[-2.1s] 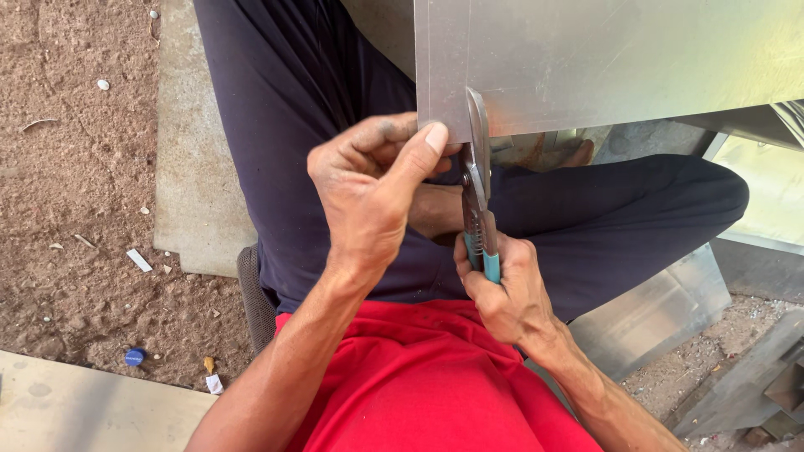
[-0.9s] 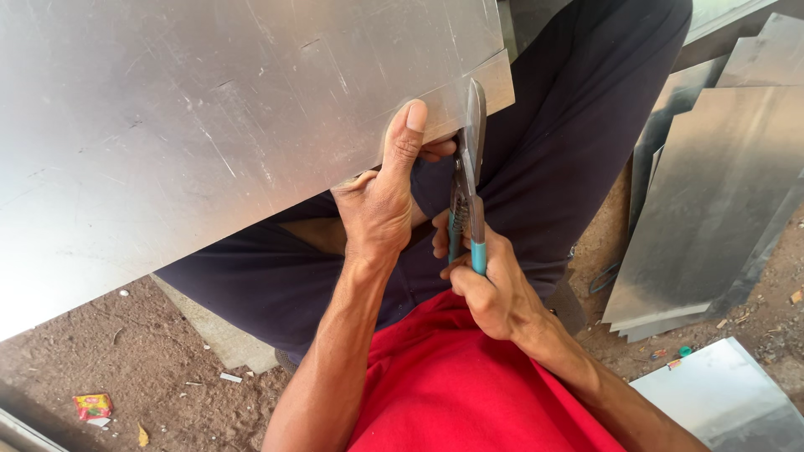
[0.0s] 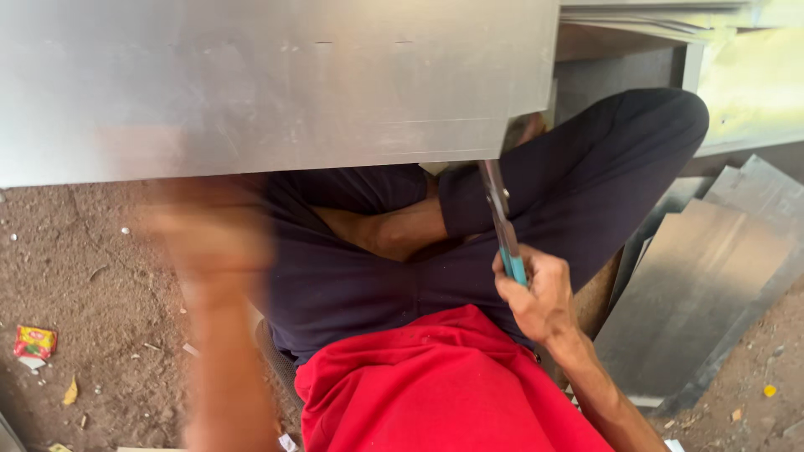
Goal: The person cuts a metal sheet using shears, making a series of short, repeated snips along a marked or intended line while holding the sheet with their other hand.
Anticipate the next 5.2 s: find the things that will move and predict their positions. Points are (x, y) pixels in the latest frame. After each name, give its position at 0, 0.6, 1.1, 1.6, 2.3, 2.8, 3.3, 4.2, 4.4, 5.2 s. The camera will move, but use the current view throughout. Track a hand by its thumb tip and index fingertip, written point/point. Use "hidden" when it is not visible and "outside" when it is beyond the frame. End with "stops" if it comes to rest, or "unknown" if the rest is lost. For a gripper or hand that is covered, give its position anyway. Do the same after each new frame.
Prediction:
metal shears with teal handles: (499, 207) (405, 202) (387, 187) (402, 176) (509, 211) (514, 204) (517, 215) (396, 203) (382, 194) (384, 189)
silver metal sheet: (276, 82) (465, 2) (458, 16) (473, 8) (316, 93) (319, 104) (294, 95) (481, 32) (476, 37) (470, 51)
left hand: (297, 165)/(276, 145) (287, 153)/(293, 139) (277, 157)/(277, 142) (231, 17)/(253, 77) (493, 135)/(497, 126) (496, 144)/(493, 127) (519, 109)/(492, 107) (280, 150)/(286, 132) (284, 148)/(286, 131) (241, 74)/(256, 125)
right hand: (506, 276)/(502, 275) (430, 298)/(396, 254) (408, 271)/(389, 239) (431, 256)/(423, 248) (487, 288)/(473, 236) (496, 278)/(485, 258) (522, 274)/(519, 267) (415, 296)/(385, 246) (396, 289)/(367, 237) (398, 270)/(398, 271)

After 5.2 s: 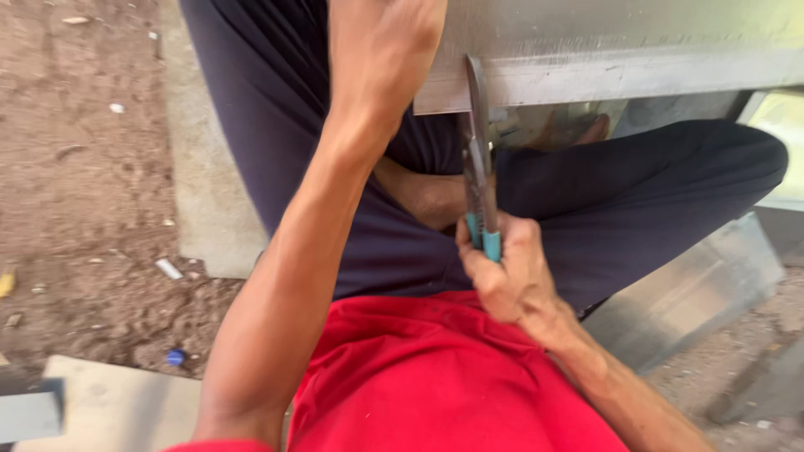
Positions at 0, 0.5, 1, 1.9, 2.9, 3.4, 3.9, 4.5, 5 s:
metal shears with teal handles: (480, 166) (587, 242) (588, 203) (552, 211) (605, 364) (627, 257) (546, 195) (525, 150) (525, 167)
silver metal sheet: (609, 48) (414, 38) (406, 46) outside (722, 298) stops
left hand: outside/(401, 54) (613, 139)/(604, 136) (618, 143)/(611, 126) (534, 139)/(507, 119) (719, 387)/(710, 372) (591, 3)/outside (513, 70)/(504, 53) (485, 77)/(485, 67) outside/(485, 5)
right hand: (471, 253)/(467, 254) (558, 310)/(541, 251) (556, 275)/(546, 231) (548, 283)/(541, 272) (574, 366)/(576, 349) (588, 320)/(577, 304) (544, 275)/(520, 245) (524, 244)/(500, 203) (527, 244)/(521, 240)

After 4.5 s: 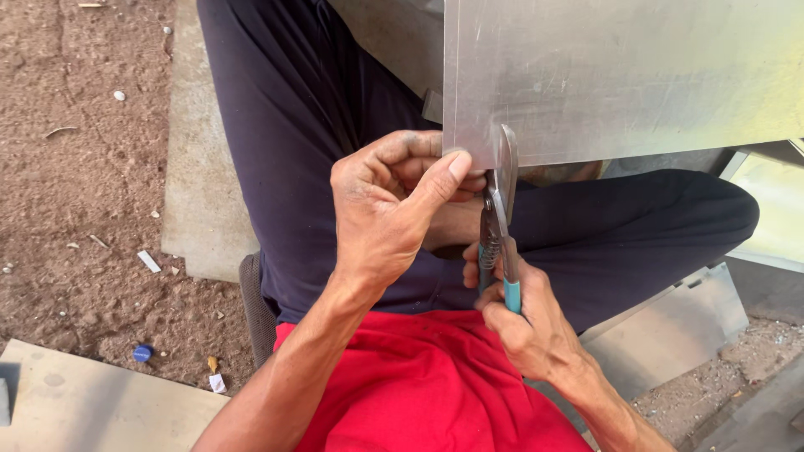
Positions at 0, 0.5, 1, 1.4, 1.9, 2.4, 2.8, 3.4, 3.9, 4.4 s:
metal shears with teal handles: (498, 216) (498, 230) (576, 271) (592, 264) (571, 255) (548, 258) (510, 248) (505, 225) (516, 258) (595, 270)
silver metal sheet: (622, 75) (631, 106) (502, 97) (537, 109) (513, 96) (449, 85) (654, 124) (636, 116) (594, 112) (533, 108)
left hand: (460, 160)/(461, 148) (487, 36)/(463, 94) (608, 196)/(602, 186) (622, 205)/(617, 192) (605, 183)/(590, 166) (359, 138)/(378, 142) (459, 173)/(462, 156) (462, 171)/(467, 156) (512, 71)/(478, 140) (632, 208)/(621, 198)
right hand: (493, 308)/(472, 264) (496, 305)/(491, 300) (544, 347)/(528, 290) (563, 334)/(551, 283) (560, 322)/(560, 307) (527, 329)/(520, 325) (507, 346)/(481, 293) (498, 307)/(487, 288) (530, 333)/(508, 301) (559, 336)/(553, 279)

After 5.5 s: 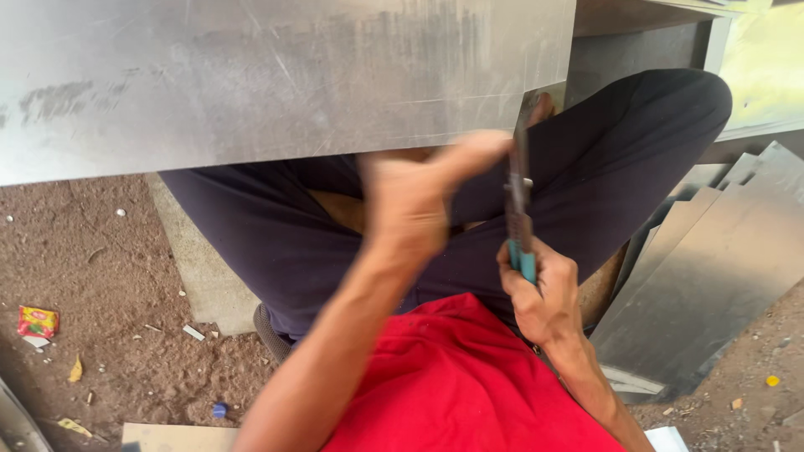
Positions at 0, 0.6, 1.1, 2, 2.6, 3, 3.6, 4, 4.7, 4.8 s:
metal shears with teal handles: (519, 195) (399, 191) (354, 176) (450, 213) (491, 194) (488, 191) (472, 194) (410, 206) (362, 181) (365, 182)
silver metal sheet: (276, 78) (341, 14) (295, 11) (305, 53) (298, 86) (292, 88) (211, 92) (377, 28) (318, 44) (317, 45)
left hand: (470, 146)/(447, 119) (221, 147)/(234, 133) (229, 136)/(238, 124) (311, 95)/(318, 114) (460, 132)/(457, 114) (451, 130)/(446, 119) (258, 155)/(271, 153) (259, 160)/(262, 148) (252, 149)/(252, 140) (250, 149)/(250, 144)
right hand: (513, 273)/(507, 271) (426, 285)/(404, 258) (369, 266)/(347, 221) (465, 287)/(444, 246) (474, 273)/(460, 229) (478, 259)/(475, 247) (481, 263)/(480, 261) (432, 296)/(413, 265) (378, 261)/(371, 247) (381, 255)/(381, 253)

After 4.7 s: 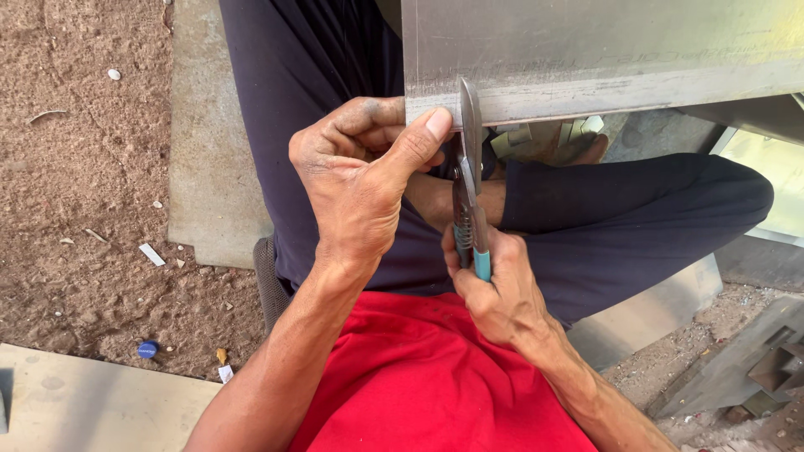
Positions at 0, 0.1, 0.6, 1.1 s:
metal shears with teal handles: (469, 182) (468, 183) (529, 246) (571, 242)
silver metal sheet: (603, 53) (603, 54) (532, 56) (520, 75)
left hand: (437, 117)/(429, 104) (434, 115)/(427, 108) (508, 83)/(476, 128) (614, 181)/(603, 168)
right hand: (461, 269)/(450, 250) (461, 262)/(456, 259) (530, 323)/(507, 277) (539, 309)/(533, 256)

